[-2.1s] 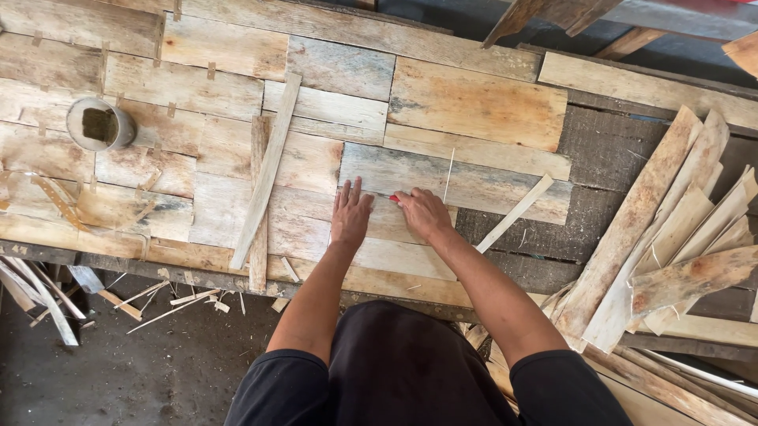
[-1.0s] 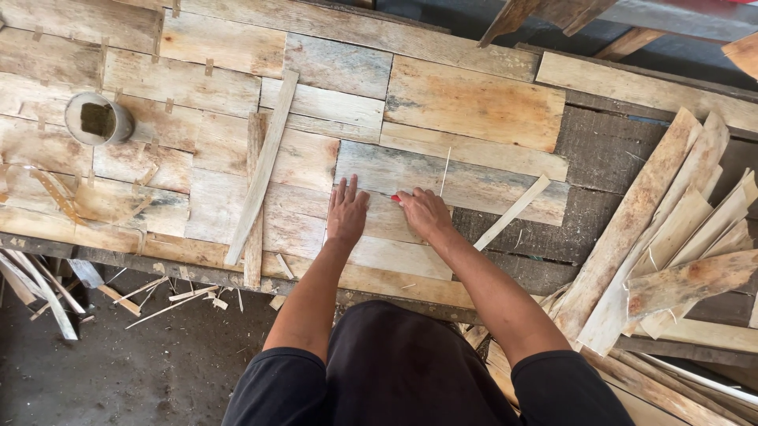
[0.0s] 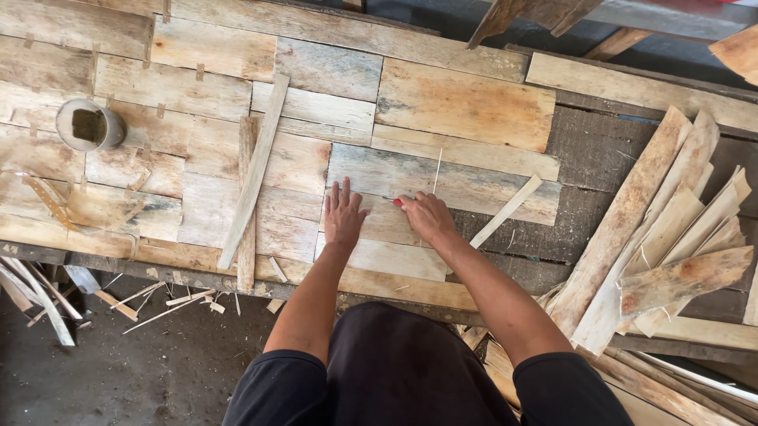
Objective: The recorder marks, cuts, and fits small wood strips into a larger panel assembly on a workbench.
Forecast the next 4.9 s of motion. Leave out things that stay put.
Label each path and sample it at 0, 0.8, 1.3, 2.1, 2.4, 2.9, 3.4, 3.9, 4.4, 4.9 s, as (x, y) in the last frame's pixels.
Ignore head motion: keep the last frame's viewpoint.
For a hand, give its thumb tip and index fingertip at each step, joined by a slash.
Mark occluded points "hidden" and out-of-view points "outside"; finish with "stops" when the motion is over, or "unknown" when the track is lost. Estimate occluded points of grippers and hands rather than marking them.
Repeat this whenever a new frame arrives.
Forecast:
red utility knife: (398, 202) (408, 204) (420, 208) (434, 210) (437, 210) (439, 212) (443, 212) (451, 213) (456, 214) (462, 217)
right hand: (405, 210)/(400, 199) (416, 212)/(413, 205) (426, 213)/(422, 204) (440, 218)/(437, 207) (443, 218)/(440, 208) (446, 218)/(442, 210) (451, 220)/(447, 210) (458, 218)/(454, 210) (465, 223)/(461, 212) (473, 226)/(466, 213)

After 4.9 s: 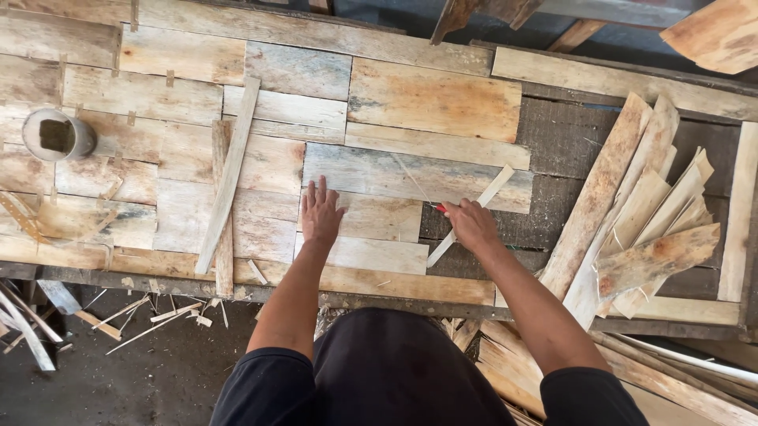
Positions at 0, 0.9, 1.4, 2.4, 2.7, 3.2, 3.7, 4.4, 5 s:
red utility knife: (441, 208) (399, 201) (399, 202) (414, 203) (416, 205) (421, 205) (445, 211) (419, 233) (427, 229)
left hand: (345, 210)/(337, 195) (345, 209)/(337, 194) (345, 208)/(336, 194) (345, 207)/(336, 193) (346, 209)/(337, 196) (345, 209)/(337, 194) (344, 208)/(336, 195) (343, 208)/(338, 188) (344, 208)/(330, 179)
right hand: (451, 216)/(444, 204) (404, 209)/(402, 196) (404, 210)/(402, 196) (421, 211)/(416, 199) (424, 212)/(420, 200) (430, 213)/(425, 201) (454, 218)/(447, 205) (411, 203)/(417, 188) (402, 198)/(403, 159)

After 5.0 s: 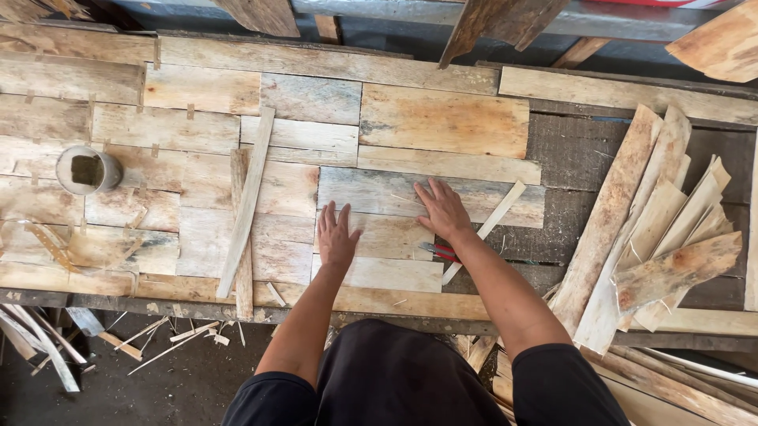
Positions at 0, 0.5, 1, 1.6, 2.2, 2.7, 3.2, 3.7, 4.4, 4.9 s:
long blue-grey veneer plank: (431, 198) (430, 197) (436, 200) (451, 179) (452, 182) (452, 182) (452, 182) (452, 180) (438, 198) (433, 196)
thin wood sliver offcut: hidden hidden hidden hidden (397, 216) (403, 254) (408, 292) stops
left hand: (360, 232)/(346, 204) (369, 221)/(358, 190) (368, 223)/(341, 182) (379, 218)/(378, 205) (378, 228)/(373, 225) (358, 221)/(360, 217) (369, 231)/(363, 219) (372, 235)/(364, 218) (370, 238)/(361, 205) (372, 237)/(359, 203)
right hand: (418, 220)/(418, 182) (417, 221)/(417, 182) (420, 224)/(420, 172) (437, 203)/(439, 193) (417, 219)/(419, 217) (417, 249)/(418, 252) (424, 216)/(430, 203) (429, 203)/(432, 156) (419, 226)/(409, 185) (415, 223)/(406, 181)

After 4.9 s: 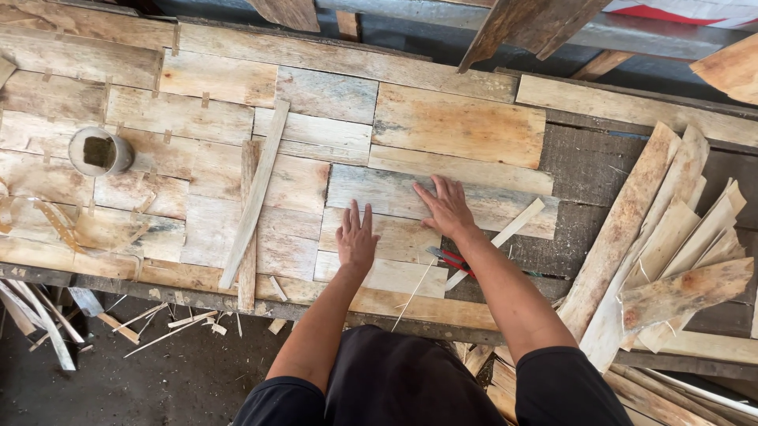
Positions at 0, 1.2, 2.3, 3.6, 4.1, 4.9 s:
red utility knife: (450, 258) (450, 258) (444, 255) (251, 233) (235, 222) (52, 168)
long blue-grey veneer plank: (442, 201) (440, 203) (442, 186) stops
pair of long narrow wood strips: (253, 202) (253, 202) (253, 202) (252, 201) (225, 189) (11, 133)
left hand: (378, 238)/(367, 203) (379, 239)/(366, 206) (375, 250)/(368, 227) (235, 228)/(235, 219) (219, 223)/(222, 215) (23, 179)/(20, 164)
right hand: (422, 226)/(416, 184) (433, 203)/(433, 182) (435, 257)/(444, 248) (244, 228)/(255, 223) (224, 221)/(234, 213) (40, 166)/(51, 158)

